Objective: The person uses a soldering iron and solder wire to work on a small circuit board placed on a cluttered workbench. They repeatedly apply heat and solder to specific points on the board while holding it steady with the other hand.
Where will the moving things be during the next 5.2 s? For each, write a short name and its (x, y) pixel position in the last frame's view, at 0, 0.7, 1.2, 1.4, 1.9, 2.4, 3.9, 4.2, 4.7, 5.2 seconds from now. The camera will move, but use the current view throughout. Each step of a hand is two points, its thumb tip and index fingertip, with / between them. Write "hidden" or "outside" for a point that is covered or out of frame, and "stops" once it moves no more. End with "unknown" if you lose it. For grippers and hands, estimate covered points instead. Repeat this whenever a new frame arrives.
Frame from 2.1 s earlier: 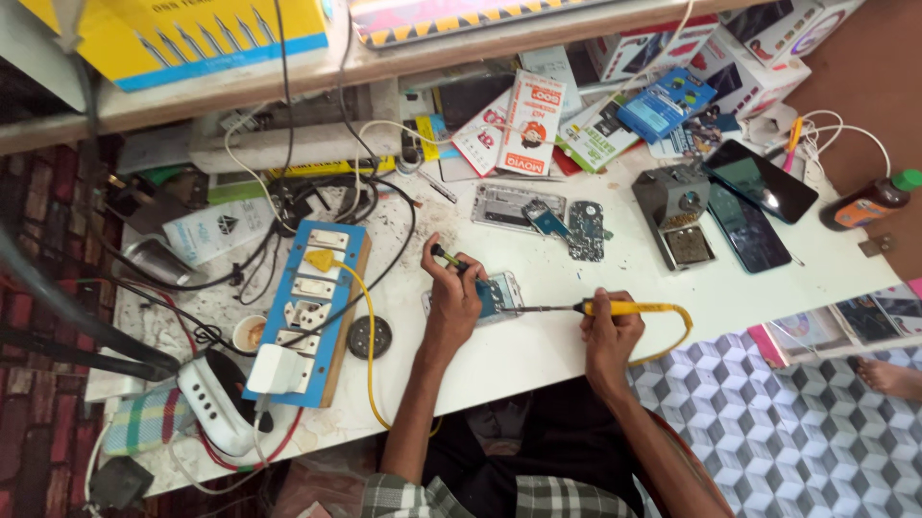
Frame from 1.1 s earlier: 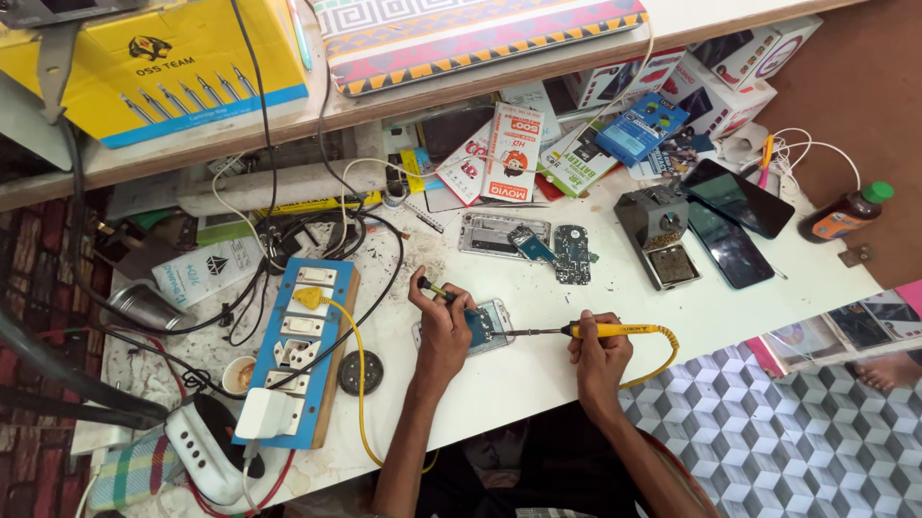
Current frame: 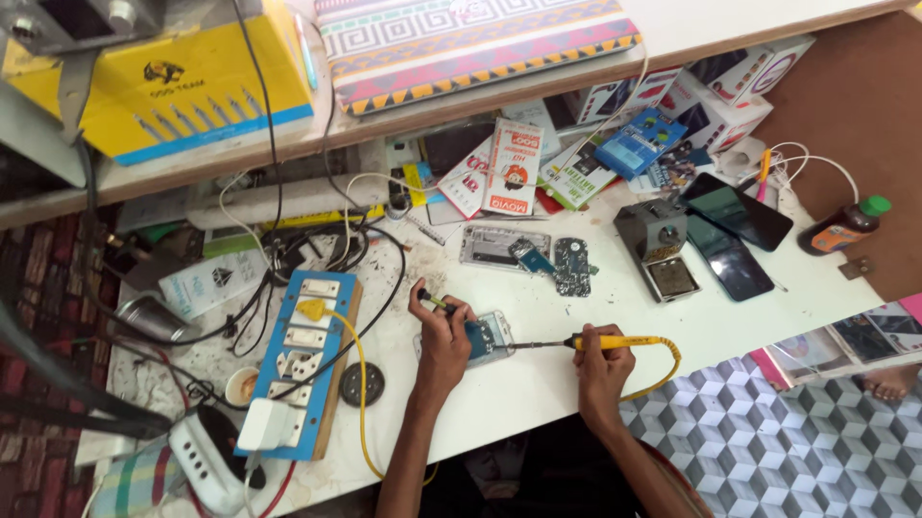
left hand: (461, 307)/(428, 279) (460, 310)/(427, 281) (461, 309)/(426, 281) (459, 311)/(425, 282) (459, 309)/(425, 281) (461, 306)/(427, 278) (460, 310)/(435, 279) (458, 308)/(433, 277) (441, 311)/(406, 284) (447, 300)/(419, 275)

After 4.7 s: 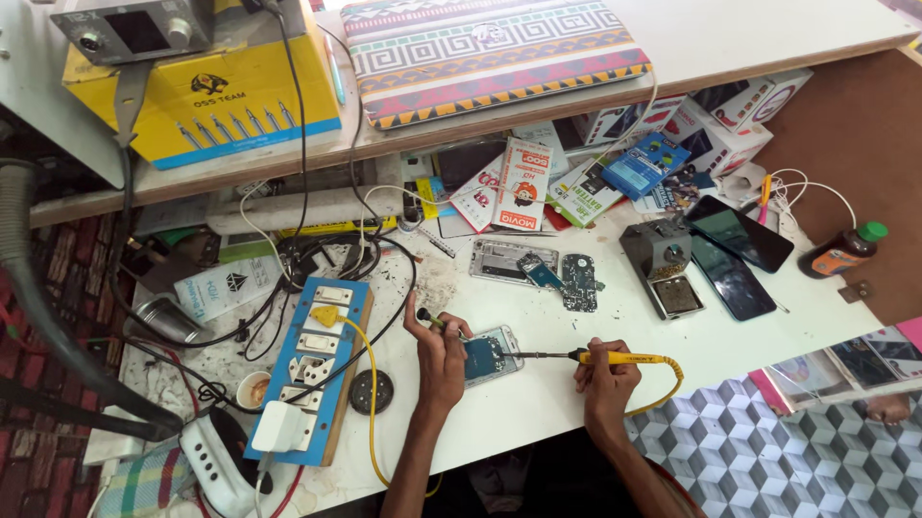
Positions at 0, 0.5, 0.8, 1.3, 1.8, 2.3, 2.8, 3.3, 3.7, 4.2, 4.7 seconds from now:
green and black screwdriver: (438, 324) (445, 310) (446, 307) (458, 310) (463, 317) (461, 318) (461, 318) (455, 319) (458, 314) (456, 323) (454, 323)
left hand: (452, 320)/(418, 292) (458, 309)/(430, 284) (461, 306)/(436, 281) (471, 310)/(447, 285) (477, 320)/(456, 295) (475, 323)/(453, 297) (479, 324)/(451, 295) (469, 321)/(445, 296) (475, 318)/(452, 293) (473, 329)/(445, 304) (472, 327)/(444, 300)

